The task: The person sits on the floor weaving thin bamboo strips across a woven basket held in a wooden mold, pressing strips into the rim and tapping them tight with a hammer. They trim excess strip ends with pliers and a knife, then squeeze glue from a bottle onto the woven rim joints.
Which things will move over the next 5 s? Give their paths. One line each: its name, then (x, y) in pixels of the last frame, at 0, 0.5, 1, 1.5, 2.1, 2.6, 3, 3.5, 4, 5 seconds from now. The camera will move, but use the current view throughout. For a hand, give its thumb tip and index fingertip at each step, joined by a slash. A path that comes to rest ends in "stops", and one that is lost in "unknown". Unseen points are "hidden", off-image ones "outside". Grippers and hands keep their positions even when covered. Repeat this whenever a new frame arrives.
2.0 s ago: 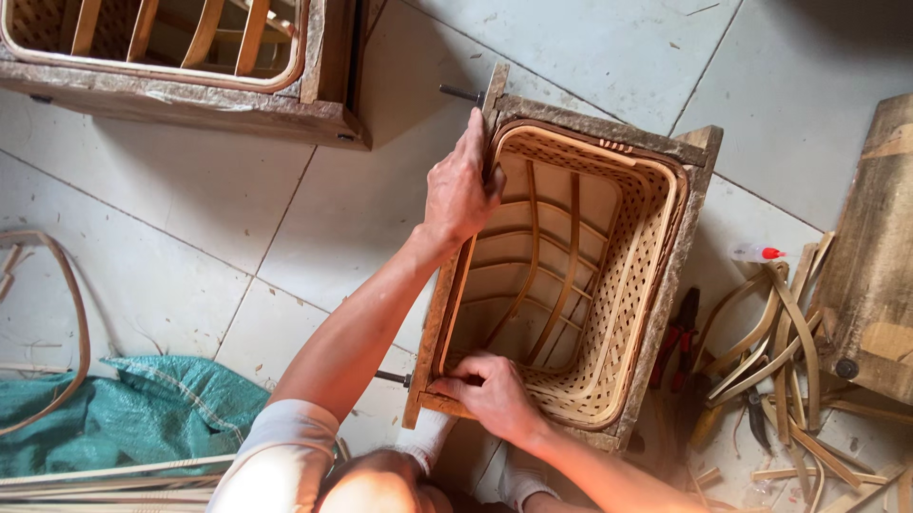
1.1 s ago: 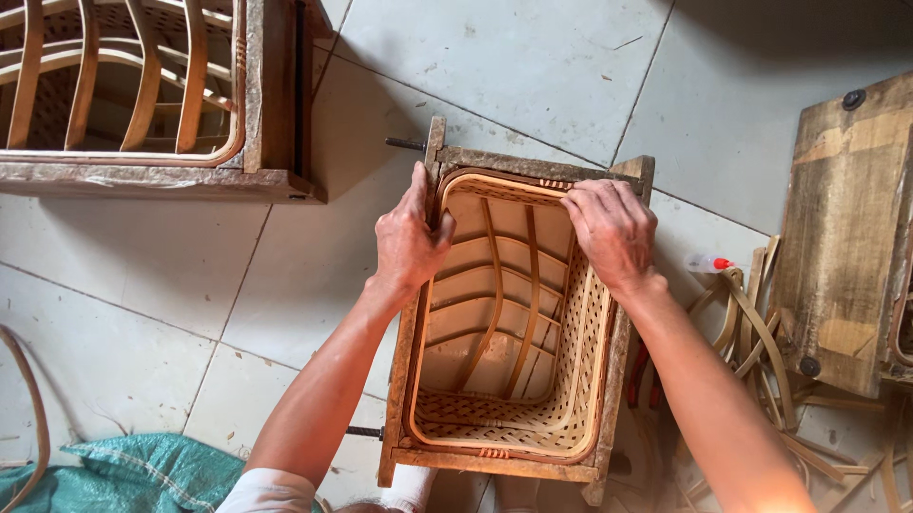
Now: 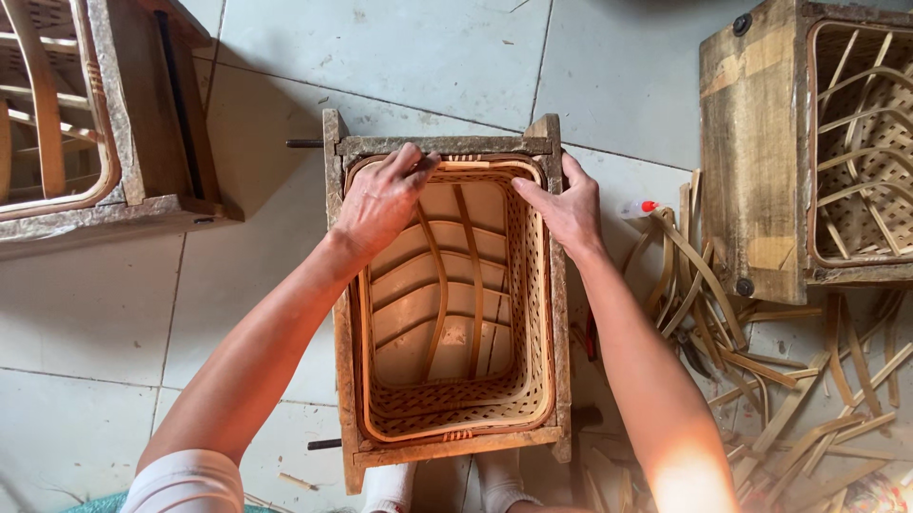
woven basket in wooden mold: (451, 296) (443, 292) (441, 288) (439, 288) (432, 295) (442, 295) (447, 302) (431, 291) (435, 290) (433, 284)
yellow-handled shears: (695, 351) (695, 351) (695, 351) (695, 351) (695, 351) (665, 360) (681, 396) (595, 341) (466, 262) (450, 222)
left hand: (404, 182)/(431, 151) (417, 168)/(424, 154) (411, 169)/(419, 147) (409, 168)/(419, 141) (408, 185)/(426, 164) (426, 171)/(421, 174) (418, 184)/(437, 159) (408, 177)/(421, 153) (403, 179)/(421, 145) (403, 172)/(418, 144)
right hand: (519, 182)/(534, 159) (516, 180)/(529, 161) (514, 168)/(557, 116) (511, 167)/(555, 115) (536, 253)/(582, 207) (655, 358)/(701, 332) (659, 381)/(700, 360) (568, 364)/(564, 328) (440, 277)/(454, 294) (428, 243)/(436, 254)

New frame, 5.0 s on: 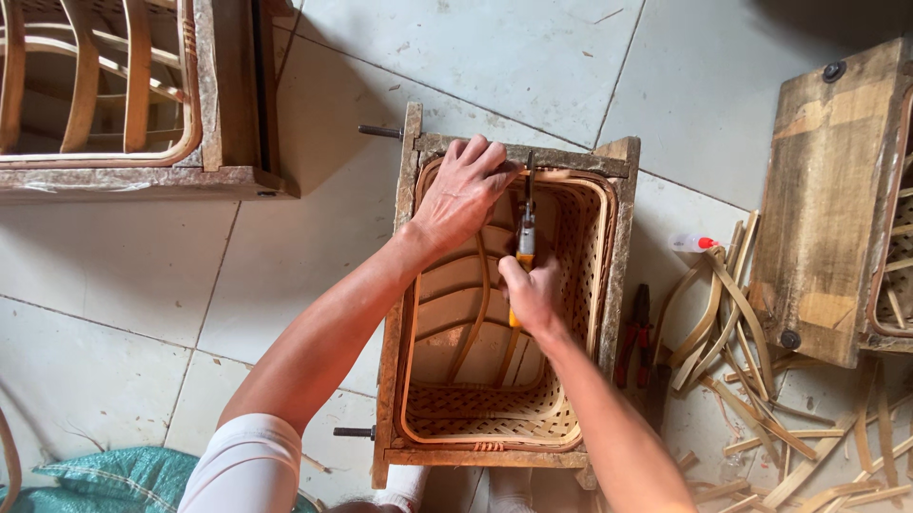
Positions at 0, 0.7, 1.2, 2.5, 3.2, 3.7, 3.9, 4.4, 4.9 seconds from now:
yellow-handled shears: (525, 242) (702, 411) (704, 402) stops
left hand: (496, 190)/(517, 164) (490, 187)/(541, 165) (522, 200)/(530, 181) (516, 200)/(528, 188) (514, 195)/(528, 176) (533, 195)/(530, 181) (515, 196)/(534, 191) (524, 190)/(528, 176) (506, 191)/(527, 184)
right hand: (502, 261)/(507, 273) (681, 409)/(742, 395) (547, 157)/(519, 178) (548, 174)/(539, 181) (546, 199)/(538, 192) (598, 199)/(648, 166) (585, 246)/(602, 226) (437, 176)/(452, 170) (441, 177)/(472, 168)

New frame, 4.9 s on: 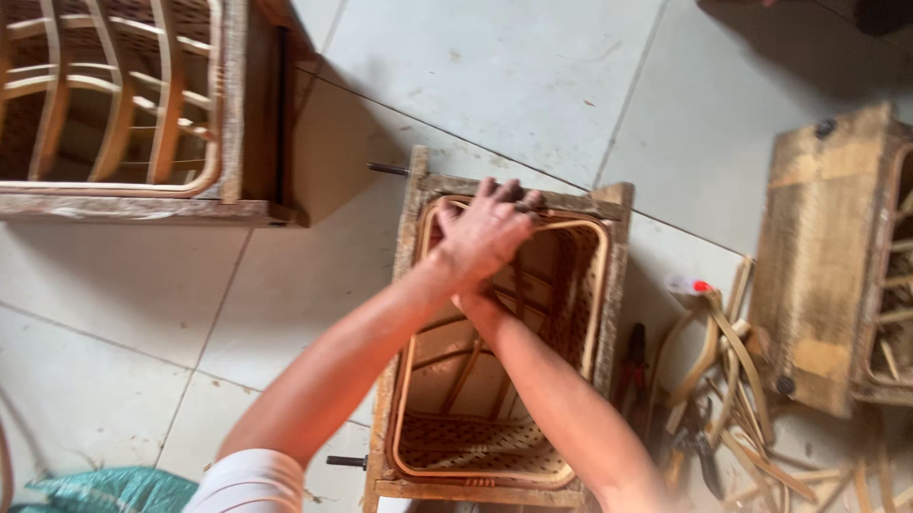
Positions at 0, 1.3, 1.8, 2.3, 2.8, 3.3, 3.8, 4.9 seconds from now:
woven basket in wooden mold: (499, 342) (509, 356) (490, 364) (501, 366) (497, 365) (506, 354) (509, 352) (507, 361)
ball-peen hammer: hidden outside outside outside outside (598, 487) (514, 480) outside
left hand: (503, 237)/(524, 230) (522, 252)/(509, 247) (511, 259)/(503, 249) (514, 262)/(503, 252) (505, 260)/(498, 254) (509, 253)/(504, 242) stops
right hand: (441, 221)/(472, 212) (613, 486)/(619, 482) outside/(613, 501) outside outside/(683, 511) outside/(612, 488) (530, 512)/(519, 475) outside

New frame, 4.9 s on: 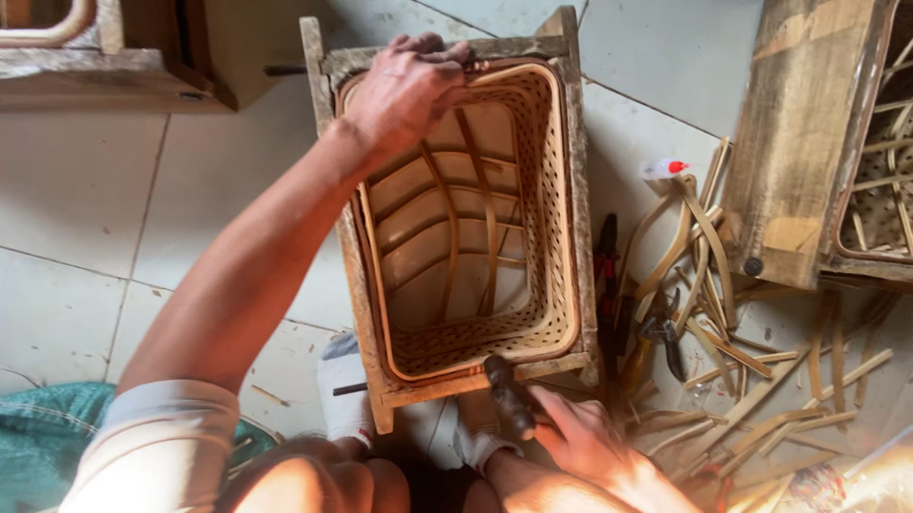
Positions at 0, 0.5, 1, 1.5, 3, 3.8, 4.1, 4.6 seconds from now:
ball-peen hammer: (516, 403) (611, 380) (402, 410) (624, 403) (543, 401) stops
left hand: (458, 90)/(455, 81) (445, 92)/(459, 72) (462, 78)/(461, 74) (455, 82)/(457, 77) (445, 85)/(454, 78) (409, 117)/(444, 88) (424, 102)/(427, 79) (432, 90)/(428, 49)
right hand: (540, 424)/(539, 388) (602, 404)/(608, 391) (426, 430)/(423, 389) (593, 414)/(604, 391) (404, 377)/(404, 368) (470, 335)/(465, 299) (369, 196)/(366, 195) (338, 208)/(339, 201)

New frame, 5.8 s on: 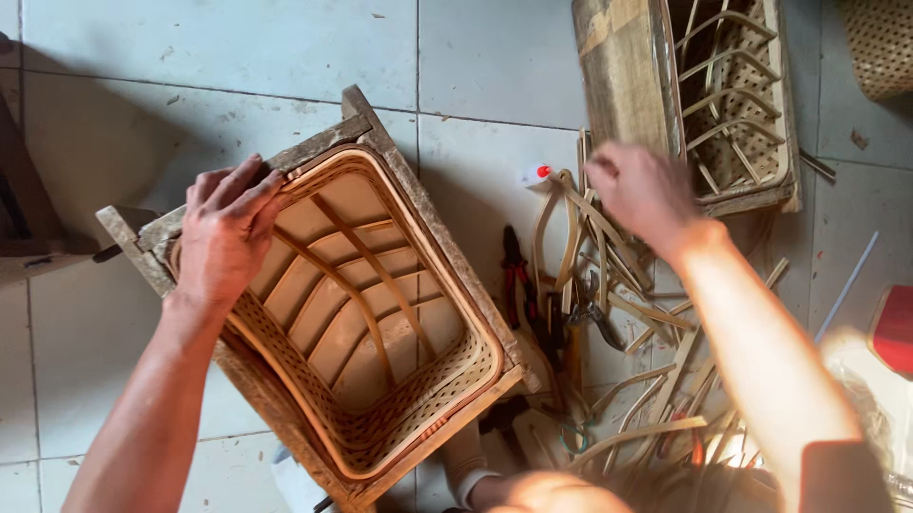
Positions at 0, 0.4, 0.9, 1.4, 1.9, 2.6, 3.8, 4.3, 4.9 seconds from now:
woven basket in wooden mold: (340, 306) (359, 299) (353, 302) (356, 298) (360, 292) (361, 294) (325, 317) (286, 347) (288, 352)
ball-peen hammer: (509, 432) (509, 432) (509, 432) (509, 432) (509, 432) (509, 432) (509, 432) (532, 430) (568, 404)
thin bent bamboo strip: (611, 239) (582, 222) (557, 290) (464, 256) (452, 254) (438, 264) (284, 260) stops
left hand: (285, 201)/(279, 174) (295, 195)/(282, 155) (293, 198)/(294, 174) (299, 191)/(296, 167) (303, 181)/(292, 151) (286, 194)/(320, 149) (190, 309)/(133, 342) (156, 398)/(106, 445) (253, 457)/(195, 413)
right hand: (576, 170)/(583, 174) (577, 193)/(587, 191) (547, 153)/(545, 99) (397, 164)/(391, 134) (375, 182)/(365, 155) (346, 206)/(330, 186) (536, 308)/(542, 281) (528, 443)/(545, 429) (572, 428)/(573, 410)

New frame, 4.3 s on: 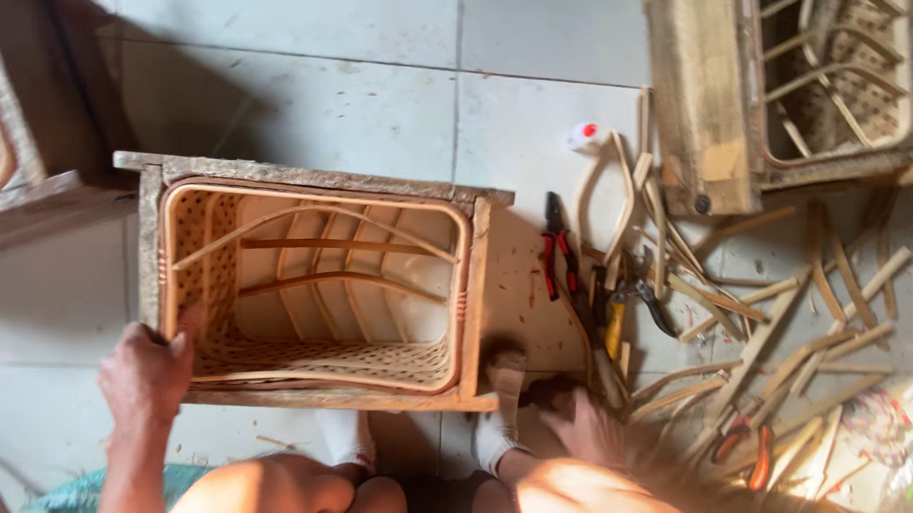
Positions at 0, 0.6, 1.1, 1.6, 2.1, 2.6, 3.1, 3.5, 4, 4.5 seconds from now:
woven basket in wooden mold: (314, 285) (298, 280) (309, 278) (299, 270) (334, 263) (330, 263) (303, 270) (307, 267) (271, 278) (309, 280)
ball-peen hammer: (553, 399) (592, 372) (524, 326) (476, 190) (257, 316) (236, 318) (153, 182) (121, 257) (567, 250) (538, 247)
left hand: (199, 314)/(161, 349) (263, 370)/(214, 322) (357, 403)/(343, 364) (334, 378)/(312, 327) (213, 331)/(175, 324) (211, 327)/(169, 323) (200, 287)/(109, 261) (185, 286)/(102, 263) (280, 230)/(219, 188) (422, 188)/(401, 142)
right hand: (549, 412)/(570, 401) (593, 400)/(598, 383) (531, 344)/(532, 352) (470, 192)/(471, 200) (251, 286)/(234, 312) (215, 289)/(214, 307) (142, 201)/(166, 189) (114, 271)/(116, 246) (546, 254)/(544, 257) (524, 276)/(525, 265)

